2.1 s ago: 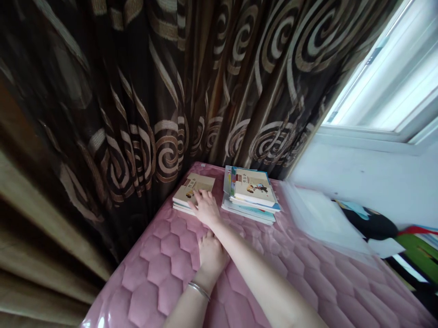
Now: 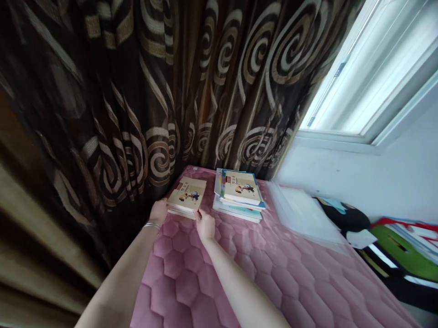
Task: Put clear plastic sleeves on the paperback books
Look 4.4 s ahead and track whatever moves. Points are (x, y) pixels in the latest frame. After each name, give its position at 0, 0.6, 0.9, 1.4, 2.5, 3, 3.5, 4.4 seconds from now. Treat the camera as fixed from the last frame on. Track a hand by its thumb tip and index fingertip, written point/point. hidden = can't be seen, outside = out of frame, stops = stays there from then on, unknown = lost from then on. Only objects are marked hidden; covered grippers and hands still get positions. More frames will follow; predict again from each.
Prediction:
clear plastic book sleeve: hidden hidden hidden hidden hidden (312, 212) (312, 217) (313, 227)
left hand: (170, 206)/(169, 203) (167, 207)/(168, 199) (184, 228)/(182, 214) (243, 263)/(240, 249) stops
right hand: (195, 211)/(196, 211) (196, 213)/(195, 210) (222, 235)/(216, 235) (320, 236)/(311, 232) (327, 213)/(319, 205) (346, 218)/(347, 214) unknown

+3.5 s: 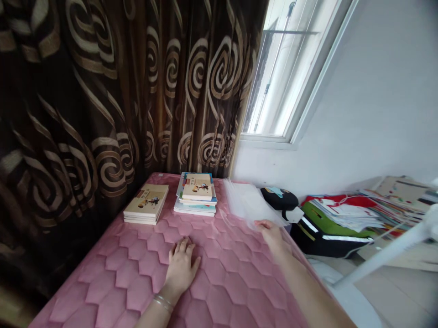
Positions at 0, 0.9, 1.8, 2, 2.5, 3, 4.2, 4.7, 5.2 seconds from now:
clear plastic book sleeve: (248, 204) (244, 212) (211, 272) (212, 274) (211, 272) (212, 269) (208, 275) stops
left hand: (196, 257)/(196, 245) (195, 254)/(196, 244) (190, 255)/(192, 242) (191, 256)/(193, 244) (191, 255)/(194, 244) (191, 253)/(194, 243) (165, 250)/(163, 238) (166, 252)/(165, 238) (185, 247)/(185, 241)

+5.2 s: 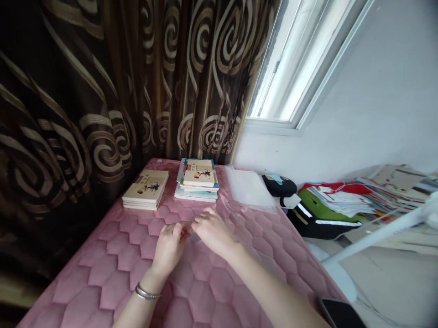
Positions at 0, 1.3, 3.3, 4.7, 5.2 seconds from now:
cream illustrated paperback book: (199, 173) (199, 173) hidden (229, 249) (231, 248)
left hand: (186, 233)/(186, 227) (169, 229)/(167, 218) (170, 229)/(171, 223) (212, 252)/(202, 234) (214, 252)/(203, 231)
right hand: (196, 226)/(194, 229) (250, 253)/(257, 256) unknown

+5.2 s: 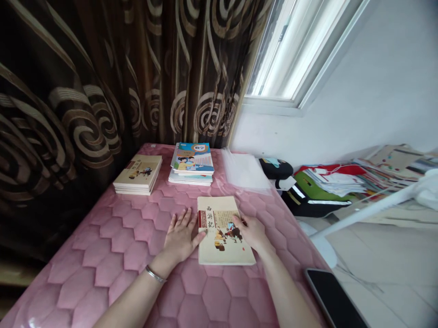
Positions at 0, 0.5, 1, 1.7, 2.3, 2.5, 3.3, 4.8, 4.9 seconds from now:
clear plastic book sleeve: (200, 237) (202, 238) (201, 238) (201, 238) (201, 237) (201, 237) (201, 238) (195, 210) (198, 211)
cream illustrated paperback book: (223, 229) (226, 230) (226, 231) (226, 231) (226, 231) (226, 231) (225, 232) (210, 261) (209, 259)
right hand: (234, 216)/(235, 224) (236, 218)/(236, 223) (236, 219)/(237, 223) (237, 219)/(236, 219) (237, 218)/(236, 217) (237, 217)/(235, 216) (238, 217)/(237, 218) (227, 281)/(232, 257) unknown

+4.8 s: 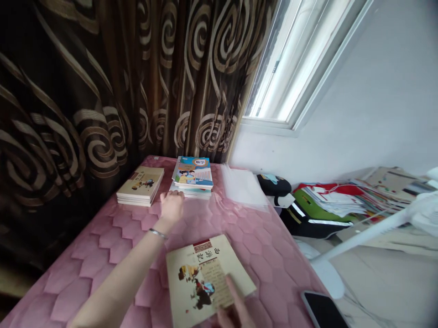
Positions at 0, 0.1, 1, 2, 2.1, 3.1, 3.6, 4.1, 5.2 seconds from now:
clear plastic book sleeve: (194, 223) (197, 224) (202, 221) (202, 221) (202, 221) (206, 215) (206, 215) hidden (202, 216)
cream illustrated paperback book: (207, 276) (206, 275) (201, 263) (204, 266) (204, 266) (204, 260) stops
left hand: (179, 200)/(183, 201) (187, 196)/(191, 197) (211, 259)/(212, 240) (202, 311)/(213, 258) (202, 311)/(213, 257) (184, 228)/(182, 218) (179, 221)/(175, 217) unknown

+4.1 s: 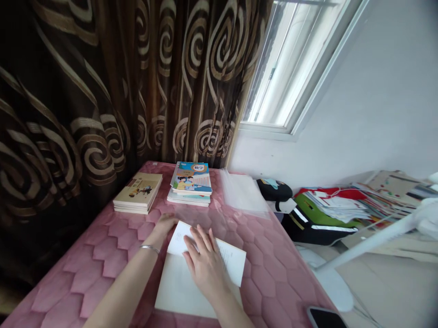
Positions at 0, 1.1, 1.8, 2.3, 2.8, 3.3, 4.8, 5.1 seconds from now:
right hand: (186, 252)/(183, 238) (188, 251)/(182, 240) (224, 229)/(229, 224) (224, 228)/(228, 227) (228, 228)/(230, 235) (229, 227)/(230, 229) (231, 234)/(232, 240) (230, 234)/(231, 244)

